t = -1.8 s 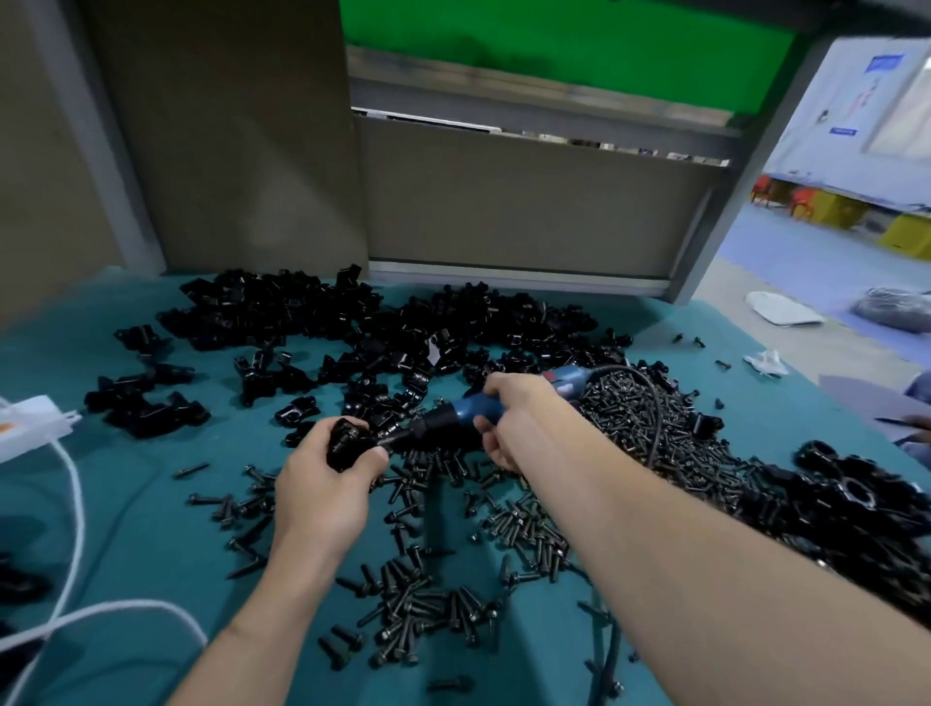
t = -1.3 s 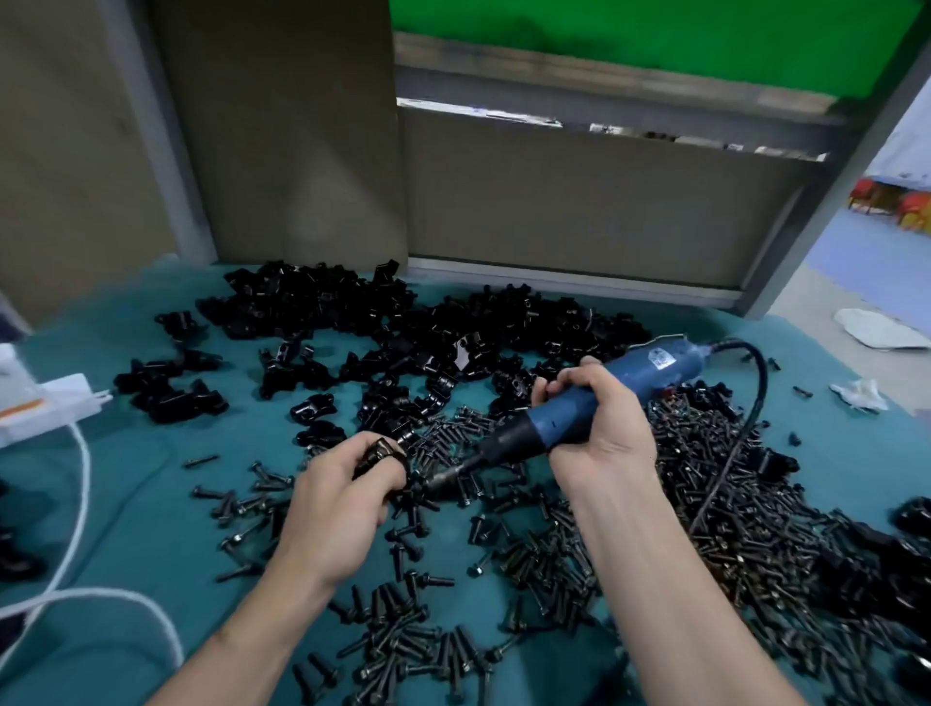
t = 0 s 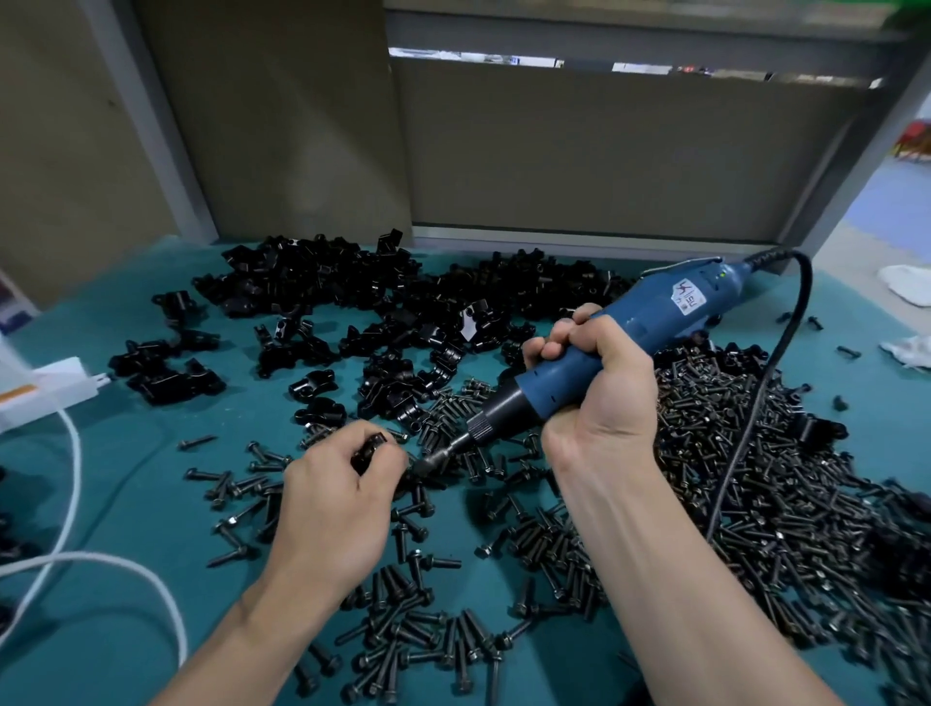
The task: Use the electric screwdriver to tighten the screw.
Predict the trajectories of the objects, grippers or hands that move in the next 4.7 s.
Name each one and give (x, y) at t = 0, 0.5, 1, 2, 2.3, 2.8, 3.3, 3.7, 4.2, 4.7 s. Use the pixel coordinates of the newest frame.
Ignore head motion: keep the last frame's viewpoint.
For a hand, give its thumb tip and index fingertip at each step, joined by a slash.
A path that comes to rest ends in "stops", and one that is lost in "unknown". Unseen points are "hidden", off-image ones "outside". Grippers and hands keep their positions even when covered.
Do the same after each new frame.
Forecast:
blue corded electric screwdriver: (585, 362) (581, 374) (575, 385) (574, 385) (571, 392) (590, 345) (601, 376) (562, 383) (509, 392) (477, 408)
black plastic clamp assembly: (374, 454) (373, 454) (375, 455) (376, 454) (374, 455) (400, 488) (382, 469) (385, 448) (364, 427) (350, 420)
left hand: (388, 443)/(399, 468) (387, 449)/(402, 469) (393, 448)/(406, 466) (396, 445)/(411, 448) (396, 443)/(409, 448) (401, 449)/(428, 465) (391, 428)/(414, 444) (396, 440)/(420, 416) (392, 436)/(379, 389) (364, 444)/(359, 384)
right hand: (556, 336)/(578, 322) (555, 346)/(581, 330) (555, 350)/(581, 340) (551, 350)/(577, 338) (552, 355)/(575, 338) (559, 330)/(565, 288) (601, 332)/(611, 319) (568, 375)/(575, 354) (533, 380)/(543, 377) (349, 429)/(339, 399)

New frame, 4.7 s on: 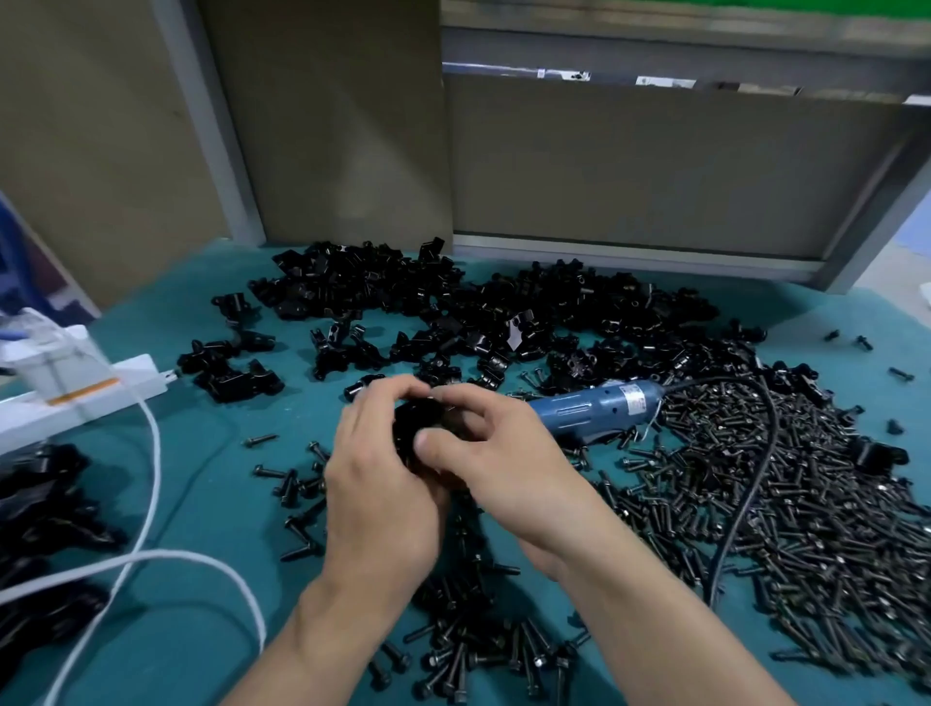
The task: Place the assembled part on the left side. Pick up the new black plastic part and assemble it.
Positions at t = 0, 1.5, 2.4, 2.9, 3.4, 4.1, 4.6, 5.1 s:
black plastic clamp assembly: (417, 426) outside hidden hidden hidden hidden hidden hidden
black plastic clamp half: hidden hidden hidden hidden hidden hidden (463, 369) (466, 403)
left hand: (426, 450)/(430, 393) outside (329, 428)/(326, 354) (348, 409)/(335, 354) (366, 410)/(378, 363) (353, 411)/(367, 368) (446, 420)/(435, 336) (455, 395)/(461, 381)
right hand: (418, 436)/(407, 406) outside (385, 383)/(412, 331) (424, 354)/(418, 338) (442, 368)/(447, 372) (431, 369)/(426, 349) (472, 362)/(473, 352) (474, 412)/(466, 402)

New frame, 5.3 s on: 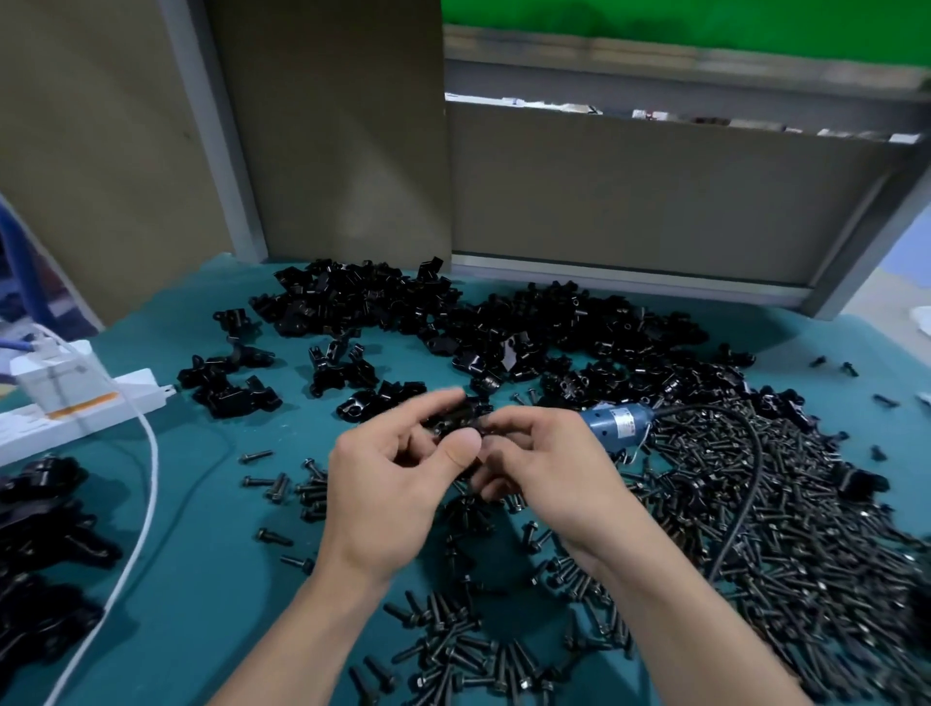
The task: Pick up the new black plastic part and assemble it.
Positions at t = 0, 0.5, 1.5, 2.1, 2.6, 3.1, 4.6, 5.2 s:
black plastic clamp half: (457, 428) (438, 416) (413, 424) (458, 484) (461, 478) (453, 462) (444, 445) (454, 449)
black plastic clamp half: hidden hidden (504, 364) (482, 462) (476, 464) (465, 448) (450, 434) (460, 438)
left hand: (473, 432)/(461, 387) (425, 402)/(451, 393) (400, 398)/(432, 414) (515, 489)/(501, 482) (495, 495)/(488, 519) (469, 508)/(492, 453) (446, 420)/(466, 419) (460, 431)/(477, 427)
right hand: (483, 443)/(465, 445) (534, 405)/(522, 407) (510, 373)/(501, 351) (481, 428)/(459, 439) (491, 494)/(465, 446) (473, 475)/(467, 432) (484, 509)/(468, 501) (494, 502)/(496, 498)

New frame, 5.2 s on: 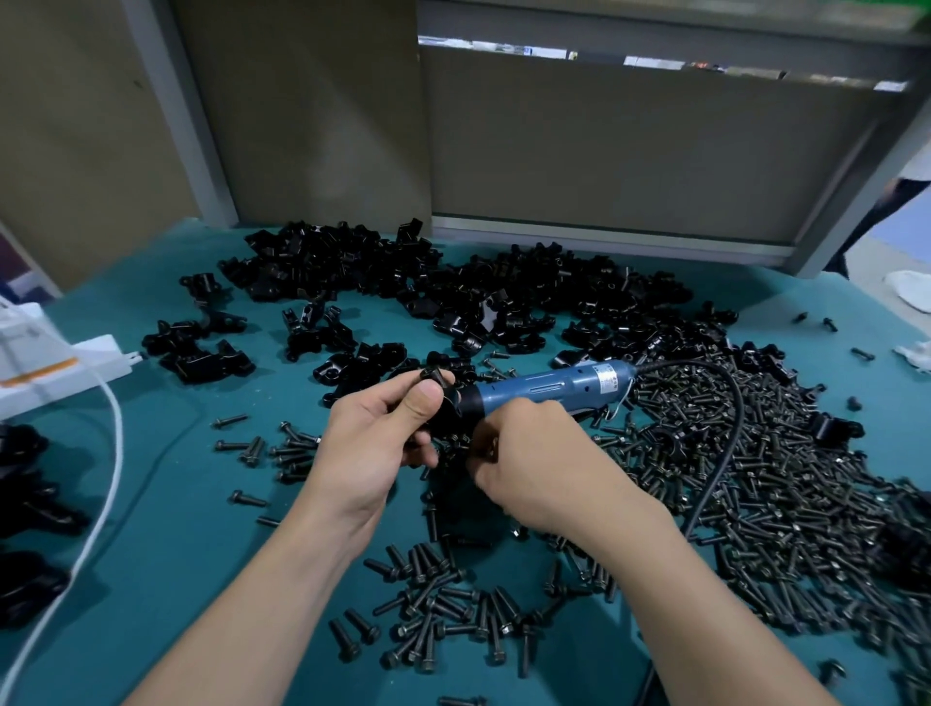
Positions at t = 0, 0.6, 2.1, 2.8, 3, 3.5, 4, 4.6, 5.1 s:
black plastic clamp half: (438, 392) (449, 392) (446, 392) (445, 392) (447, 394) (445, 392) (450, 406) stops
dark metal screw: hidden (469, 386) (468, 396) (467, 401) (467, 398) (464, 400) stops
left hand: (436, 384)/(456, 381) (453, 393)/(470, 383) (462, 404)/(452, 370) (458, 408)/(444, 359) (460, 415)/(443, 363) (455, 415)/(445, 366) (462, 424)/(466, 385) (459, 420)/(469, 381) (459, 420)/(456, 375)
right hand: (475, 458)/(478, 454) (482, 396)/(476, 382) (476, 398)/(481, 396) (476, 396)/(473, 414) (472, 389)/(471, 429) (467, 382)/(468, 425) (467, 397)/(471, 428) (462, 386)/(477, 447) (467, 394)/(472, 429)

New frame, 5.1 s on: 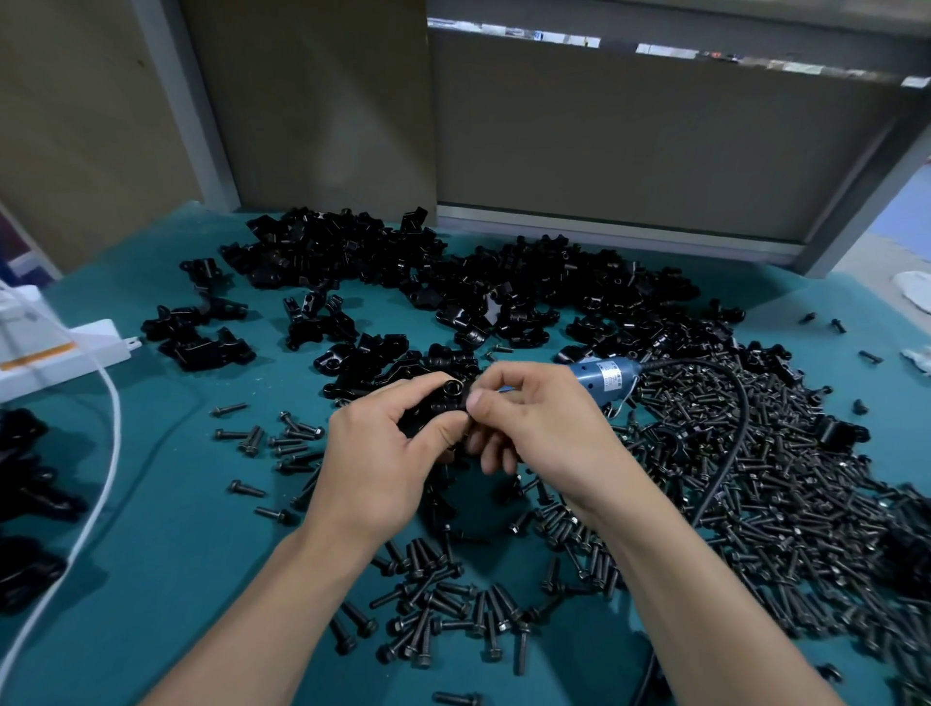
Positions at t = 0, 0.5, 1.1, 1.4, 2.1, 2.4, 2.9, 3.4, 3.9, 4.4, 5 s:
black plastic clamp half: (432, 408) (436, 415) (431, 413) (395, 398) (371, 379) (377, 383) (380, 382) (383, 386) (419, 404) (421, 403) (426, 408)
black plastic clamp half: (451, 396) (456, 405) (449, 401) (412, 387) (384, 368) (391, 371) (394, 370) (397, 374) (438, 394) (440, 393) (444, 399)
dark metal screw: (465, 400) (451, 396) (435, 390) (427, 387) hidden hidden hidden hidden hidden hidden hidden
dark metal screw: hidden hidden hidden hidden hidden hidden hidden (493, 466) (478, 395) (457, 405) (460, 411)
left hand: (461, 416)/(459, 370) (477, 431)/(474, 372) (470, 423)/(481, 375) (425, 401)/(421, 357) (404, 374)/(396, 344) (407, 381)/(396, 347) (413, 380)/(402, 349) (412, 384)/(406, 354) (454, 412)/(457, 373) (457, 409)/(459, 369) (457, 422)/(456, 375)
right hand: (470, 390)/(474, 425) (471, 369)/(477, 445) (468, 384)/(484, 441) (511, 374)/(512, 404) (518, 471)/(522, 473) (553, 474)/(539, 473) (562, 432)/(526, 421) (514, 465)/(502, 470) (477, 410)/(489, 388) (455, 413)/(461, 397) (461, 409)/(462, 411)

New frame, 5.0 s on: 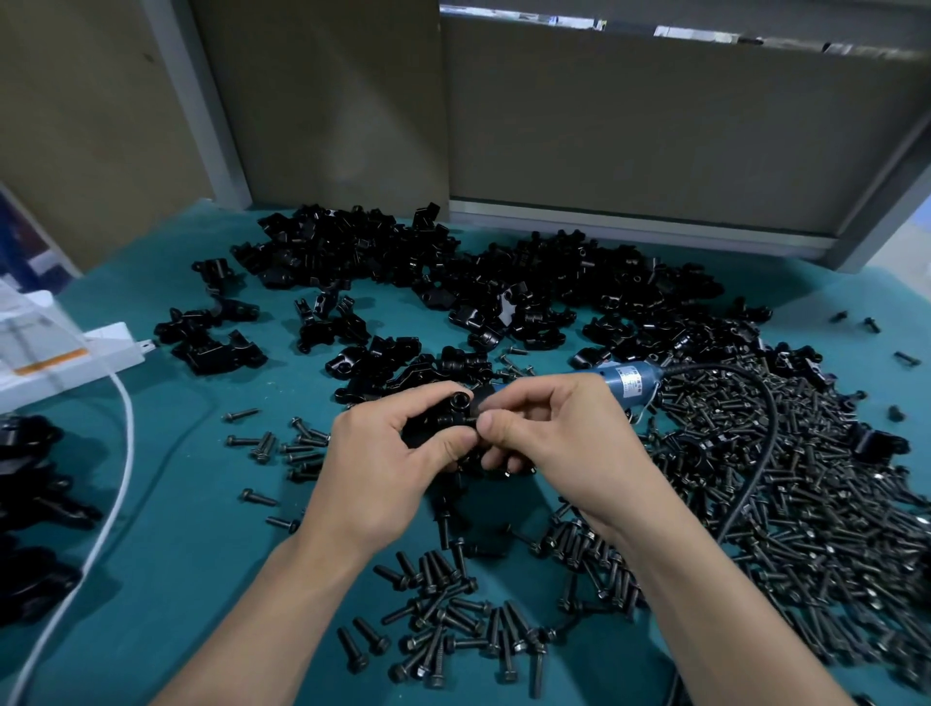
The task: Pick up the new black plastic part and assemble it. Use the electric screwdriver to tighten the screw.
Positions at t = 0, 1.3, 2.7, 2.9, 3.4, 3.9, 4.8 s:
blue corded electric screwdriver: (611, 384) (611, 384) (611, 384) (611, 384) (519, 395) (599, 388) (616, 368)
black plastic clamp half: (438, 418) (442, 424) (457, 432) (410, 408) (406, 403) (402, 402) (414, 418)
black plastic clamp half: (457, 408) (461, 412) (474, 425) (427, 400) (423, 395) (420, 393) (432, 409)
dark metal screw: (473, 421) (476, 415) hidden hidden hidden (439, 412) (448, 415)
left hand: (470, 432)/(469, 384) (480, 434)/(490, 400) (489, 444)/(488, 392) (432, 411)/(412, 363) (427, 405)/(404, 363) (418, 403)/(397, 363) (446, 430)/(431, 382)
right hand: (474, 418)/(475, 421) (481, 400)/(486, 453) (488, 382)/(485, 439) (575, 385)/(557, 421) (532, 354)/(546, 389) (595, 342)/(613, 361) (608, 322)/(627, 325)

